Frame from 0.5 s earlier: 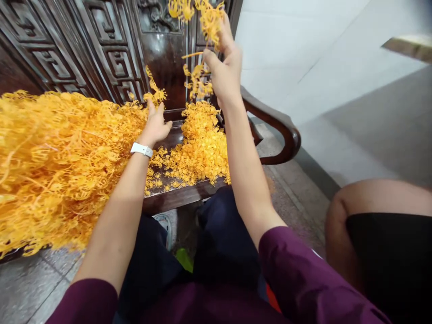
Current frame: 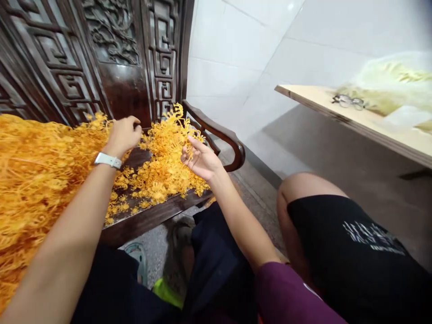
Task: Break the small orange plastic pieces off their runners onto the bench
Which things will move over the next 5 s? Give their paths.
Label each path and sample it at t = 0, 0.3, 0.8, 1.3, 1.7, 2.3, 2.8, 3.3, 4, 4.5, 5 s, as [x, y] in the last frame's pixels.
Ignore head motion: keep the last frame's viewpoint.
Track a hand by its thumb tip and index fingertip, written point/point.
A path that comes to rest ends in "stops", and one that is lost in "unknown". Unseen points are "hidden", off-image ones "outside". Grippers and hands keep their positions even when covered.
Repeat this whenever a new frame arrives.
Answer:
orange plastic branching runner: [182, 140] [196, 180] [194, 166] [179, 161] [183, 181] [192, 207] [175, 197] [153, 206] [145, 212] [140, 211] [141, 204]
left hand: [140, 130]/[139, 125] [148, 146]/[142, 145] [158, 125]/[159, 120] [186, 153]/[175, 167] [193, 185]/[179, 197] [196, 209]/[184, 220] [182, 198]/[171, 207] [174, 176]/[166, 185] [162, 177]/[166, 179] [162, 179]/[160, 183] [156, 178]/[150, 187]
right hand: [186, 138]/[190, 140] [195, 152]/[196, 155] [199, 148]/[197, 150] [187, 160]/[189, 154] [182, 163]/[185, 170] [177, 154]/[180, 143] [163, 185]/[178, 184] [153, 154]/[165, 160] [161, 143]/[164, 155] [152, 155]/[163, 161] [176, 146]/[175, 152]

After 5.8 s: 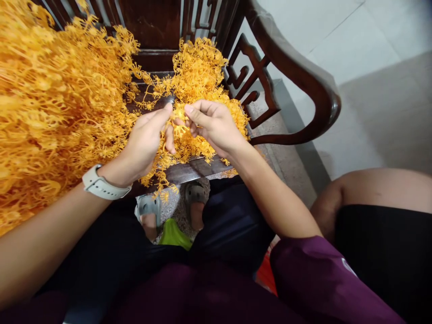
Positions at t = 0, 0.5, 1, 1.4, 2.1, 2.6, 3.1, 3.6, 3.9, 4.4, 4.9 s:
orange plastic branching runner: [171, 140] [162, 136] [139, 133] [155, 149] [167, 154] [142, 128] [158, 135] [151, 140] [164, 146] [156, 141] [173, 128]
left hand: [174, 106]/[180, 127] [173, 106]/[171, 124] [130, 78]/[137, 98] [162, 91]/[158, 117] [170, 120]/[158, 141] [120, 69]/[136, 81] [138, 68]/[147, 87] [147, 87]/[154, 104] [166, 94]/[167, 111] [138, 83]/[142, 97] [159, 88]/[151, 103]
right hand: [181, 101]/[188, 119] [176, 108]/[184, 119] [193, 103]/[197, 105] [184, 101]/[184, 106] [188, 137]/[181, 139] [204, 95]/[210, 87] [168, 119]/[175, 128] [165, 128]/[174, 132] [172, 131]/[180, 139] [201, 100]/[198, 96] [192, 107]/[184, 105]

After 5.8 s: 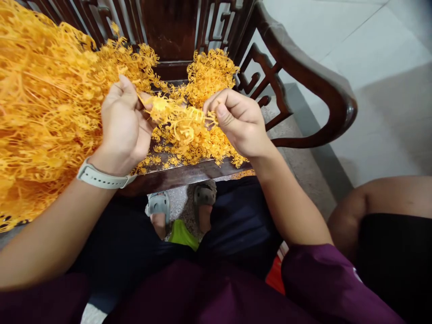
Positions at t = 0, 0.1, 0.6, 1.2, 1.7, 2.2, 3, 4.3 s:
orange plastic branching runner: [175, 117] [176, 120] [190, 103] [156, 121] [177, 123] [185, 134] [171, 167] [177, 142]
left hand: [138, 71]/[129, 90] [143, 69]/[133, 93] [169, 69]/[162, 93] [140, 62]/[127, 87] [169, 86]/[158, 85] [205, 117]/[195, 110] [211, 170]/[186, 155] [189, 107]/[180, 106]
right hand: [213, 105]/[213, 118] [216, 108]/[213, 123] [250, 70]/[249, 89] [231, 84]/[236, 88] [233, 88]/[237, 78] [215, 107]/[207, 108] [291, 36]/[282, 61] [199, 124]/[203, 127]

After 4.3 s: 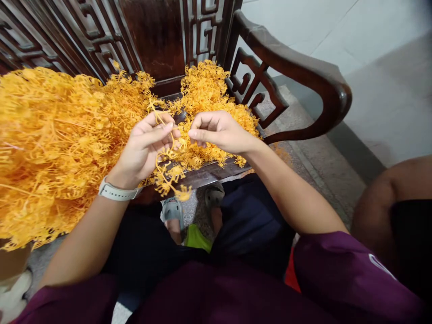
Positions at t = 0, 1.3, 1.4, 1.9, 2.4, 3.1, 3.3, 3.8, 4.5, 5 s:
orange plastic branching runner: [172, 155] [119, 175] [130, 172] [168, 135] [174, 114] [203, 120] [199, 138] [99, 102] [171, 127] [166, 133]
left hand: [178, 125]/[171, 125] [59, 96]/[79, 103] [91, 102]/[100, 108] [166, 137]/[145, 103] [155, 107]/[129, 87] [183, 131]/[188, 120] [194, 150]/[170, 153] [143, 118]/[133, 121] [193, 145]/[184, 129] [180, 133]/[175, 130]
right hand: [188, 138]/[194, 137] [240, 71]/[246, 96] [220, 100]/[229, 103] [203, 109]/[195, 124] [234, 74]/[231, 92] [284, 74]/[264, 89] [254, 81]/[252, 95] [289, 61]/[290, 66] [176, 147]/[174, 130] [185, 130]/[191, 119]

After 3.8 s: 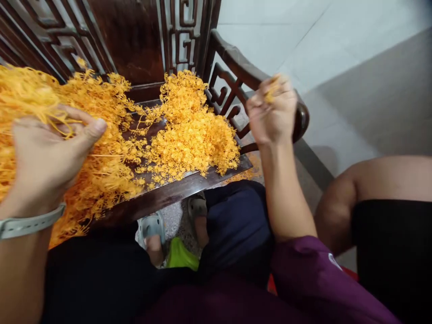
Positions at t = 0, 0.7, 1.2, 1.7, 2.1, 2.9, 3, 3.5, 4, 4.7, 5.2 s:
orange plastic branching runner: [44, 103] [147, 137] [140, 145] [165, 164] [175, 164] [159, 153] [163, 155] [177, 155] [174, 179] [174, 147] [164, 150]
left hand: [111, 125]/[97, 129] [173, 157]/[163, 139] [157, 145]/[152, 140] [179, 153]/[173, 144] [187, 158]/[184, 157] [151, 128]/[152, 134] [153, 127]/[152, 136] [169, 156]/[170, 168] [172, 167]/[169, 179] [171, 139]/[175, 140] [156, 153]/[162, 133]
right hand: [264, 78]/[264, 83] [152, 162]/[151, 141] [162, 143]/[170, 129] [175, 142]/[181, 134] [198, 105]/[203, 112] [209, 100]/[200, 119] [196, 114]/[192, 130] [196, 103]/[200, 122] [230, 88]/[231, 94] [185, 124]/[183, 125] [165, 127]/[174, 139]

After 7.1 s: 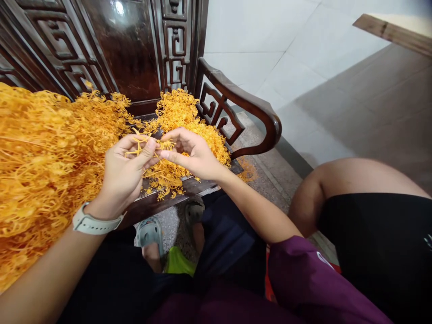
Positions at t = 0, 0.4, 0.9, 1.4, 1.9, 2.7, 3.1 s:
orange plastic branching runner: [152, 151] [163, 166] [168, 191] [143, 155] [137, 147] [167, 102] [158, 140]
left hand: [159, 141]/[150, 143] [165, 156]/[155, 152] [172, 183]/[161, 190] [137, 129]/[134, 128] [111, 111]/[128, 120] [175, 154]/[173, 157] [162, 144]/[159, 146]
right hand: [160, 154]/[162, 147] [165, 156]/[164, 154] [212, 180]/[199, 179] [186, 130]/[189, 128] [142, 151]/[148, 157] [176, 106]/[175, 119] [156, 133]/[165, 142]

